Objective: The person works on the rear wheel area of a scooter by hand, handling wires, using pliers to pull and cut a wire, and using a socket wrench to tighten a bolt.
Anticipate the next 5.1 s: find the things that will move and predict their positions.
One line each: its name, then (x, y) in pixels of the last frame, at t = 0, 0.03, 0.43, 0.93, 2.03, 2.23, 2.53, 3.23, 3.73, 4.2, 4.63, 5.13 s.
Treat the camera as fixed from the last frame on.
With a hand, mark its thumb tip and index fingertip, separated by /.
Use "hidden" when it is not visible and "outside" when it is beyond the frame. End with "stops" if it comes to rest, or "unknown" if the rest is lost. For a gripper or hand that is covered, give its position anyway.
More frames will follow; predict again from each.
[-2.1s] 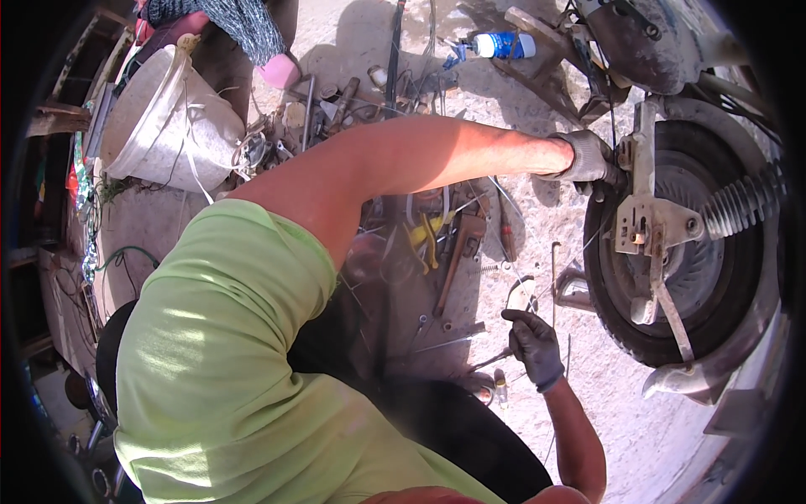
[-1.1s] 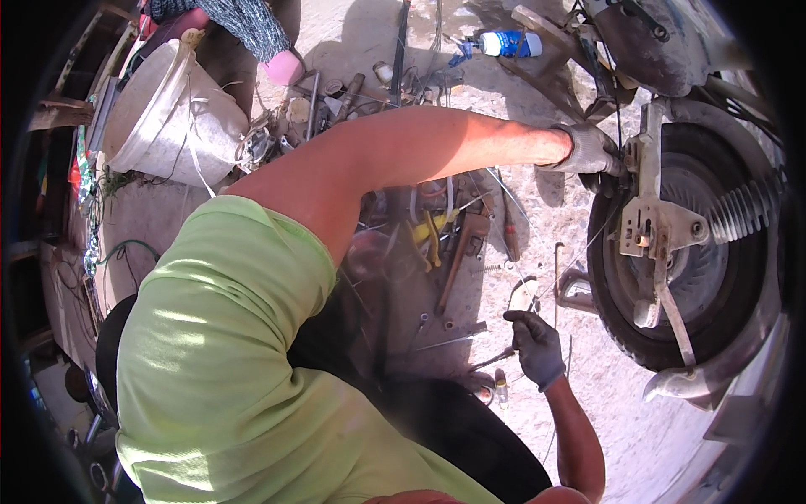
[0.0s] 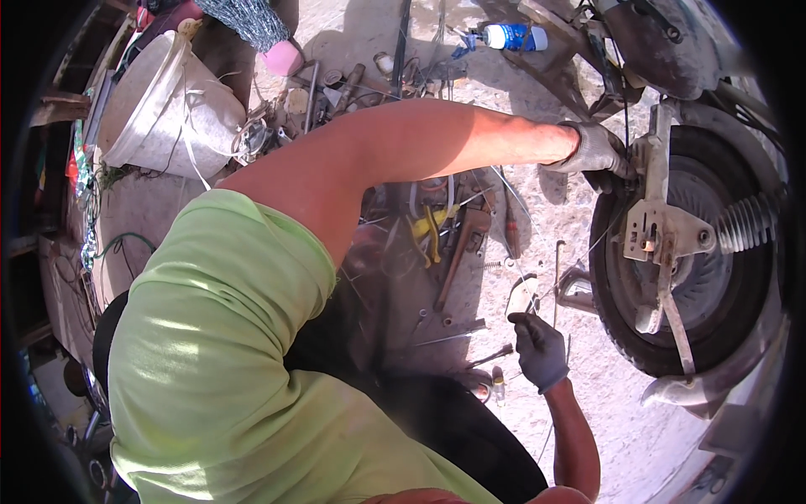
thin steel cable wire: (579, 260) (580, 260) (580, 260) (579, 260) (579, 259) (580, 257) (577, 254) (572, 265) (574, 260) (567, 236) stops
left hand: (634, 177)/(624, 179) (634, 179)/(626, 181) (629, 173)/(630, 174) (634, 196)/(624, 194) (637, 125)/(643, 140) (629, 117)/(632, 130) (630, 123)/(629, 130) (605, 149)/(591, 161) (525, 289)/(522, 288) (501, 260)/(508, 261) (501, 252)/(500, 258) (506, 233)/(503, 235)
right hand: (523, 328)/(517, 319) (523, 329)/(517, 320) (529, 323)/(522, 315) (524, 320)/(519, 314) (528, 322)/(524, 318) (531, 322)/(529, 319) (517, 312)/(515, 313) (512, 314)/(502, 313) (500, 300)/(485, 299) (507, 304)/(503, 296) (496, 284)/(497, 270) (493, 281)/(493, 277)

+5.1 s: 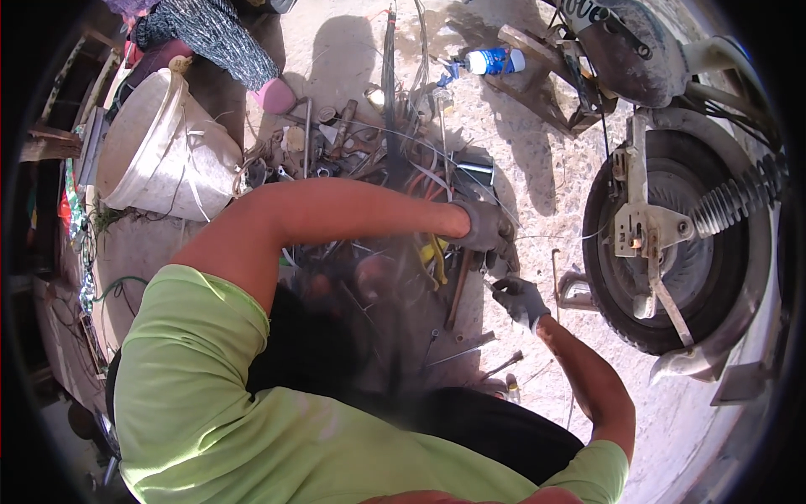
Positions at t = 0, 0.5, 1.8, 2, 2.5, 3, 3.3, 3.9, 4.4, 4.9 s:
thin steel cable wire: (558, 237) (558, 243) (559, 244) (559, 246) (571, 250) (561, 262) (559, 263) (569, 263) (576, 252) (584, 232)
left hand: (503, 248)/(501, 250) (515, 254)/(518, 260) (519, 259)/(515, 266) (520, 271)/(511, 275) (545, 281)/(541, 281) (606, 212)/(607, 213) (602, 198)/(603, 196) (586, 128)/(586, 132) (540, 278)/(541, 283) (559, 240)/(557, 247)
right hand: (494, 293)/(494, 290) (498, 302)/(487, 300) (509, 285)/(498, 282) (509, 288)/(497, 283) (508, 311)/(493, 309) (509, 315)/(496, 318) (512, 315)/(500, 319) (514, 317)/(502, 316) (522, 301)/(504, 302) (535, 302)/(522, 286)

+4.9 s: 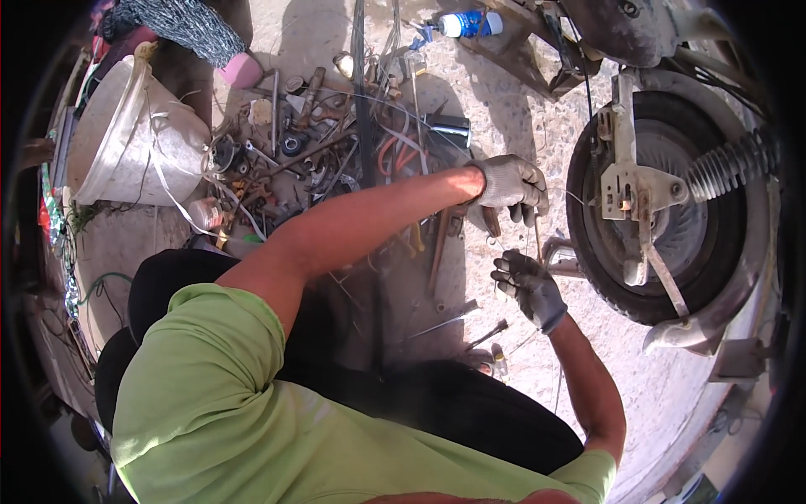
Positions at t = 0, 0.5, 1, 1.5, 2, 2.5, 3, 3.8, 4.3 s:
thin steel cable wire: (569, 195) (567, 211) (567, 217) (568, 216) (560, 221) (568, 212) (577, 213) (582, 204) (588, 203)
left hand: (543, 203)/(540, 211) (544, 223)/(541, 227) (543, 231)/(542, 233) (540, 231)/(541, 234) (527, 244)/(528, 241) (547, 234)/(545, 232) (567, 229)/(564, 226) (572, 201)/(570, 200) (583, 160)/(580, 157)
right hand: (519, 270)/(505, 253) (513, 271)/(501, 248) (511, 274)/(500, 249) (511, 270)/(500, 253) (519, 259)/(509, 247) (527, 258)/(516, 253) (556, 240)/(551, 233) (593, 225)/(579, 212) (593, 225)/(583, 229)

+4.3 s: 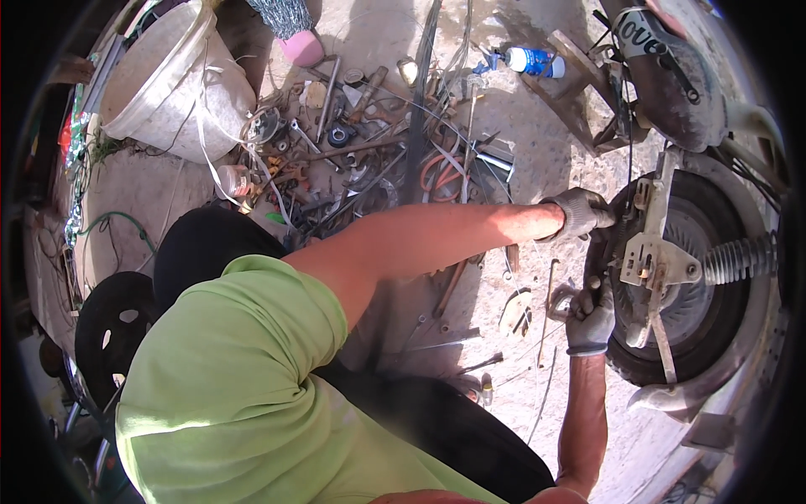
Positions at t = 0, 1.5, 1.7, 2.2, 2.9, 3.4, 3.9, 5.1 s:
thin steel cable wire: (607, 262) (618, 269) (618, 270) (616, 271) (613, 269) (613, 267) (614, 267) (606, 284)
left hand: (613, 221)/(610, 218) (636, 187)/(626, 182) (636, 189)/(626, 184) (638, 187)/(629, 172) (621, 254)/(611, 247) (616, 248)/(615, 247) (618, 255)/(618, 249) (544, 275)/(544, 269)
right hand: (607, 283)/(597, 285) (617, 284)/(609, 270) (615, 285)/(613, 272) (603, 287)/(611, 272) (606, 280)/(603, 270) (607, 284)/(605, 275) (600, 288)/(603, 275) (610, 293)/(590, 288)

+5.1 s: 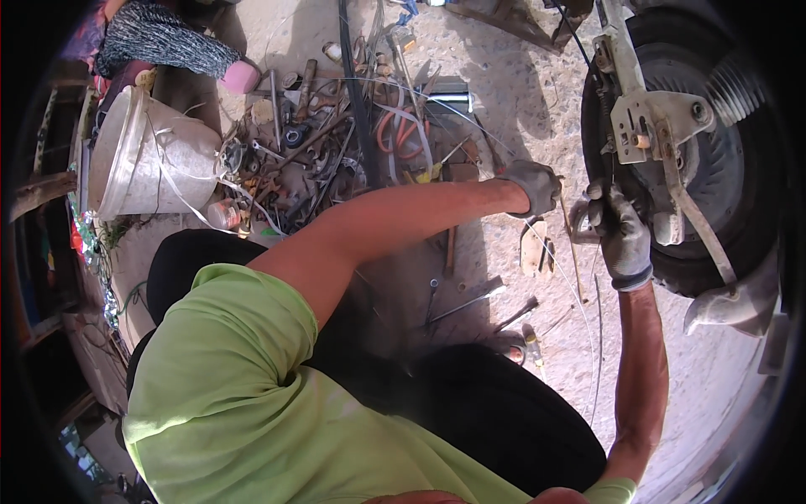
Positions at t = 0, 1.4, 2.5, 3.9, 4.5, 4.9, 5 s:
left hand: (551, 198)/(550, 192) (601, 153)/(593, 142) (602, 157)/(597, 140) (606, 160)/(595, 144) (604, 151)/(593, 140) stops
right hand: (621, 190)/(595, 191) (610, 198)/(599, 198) stops

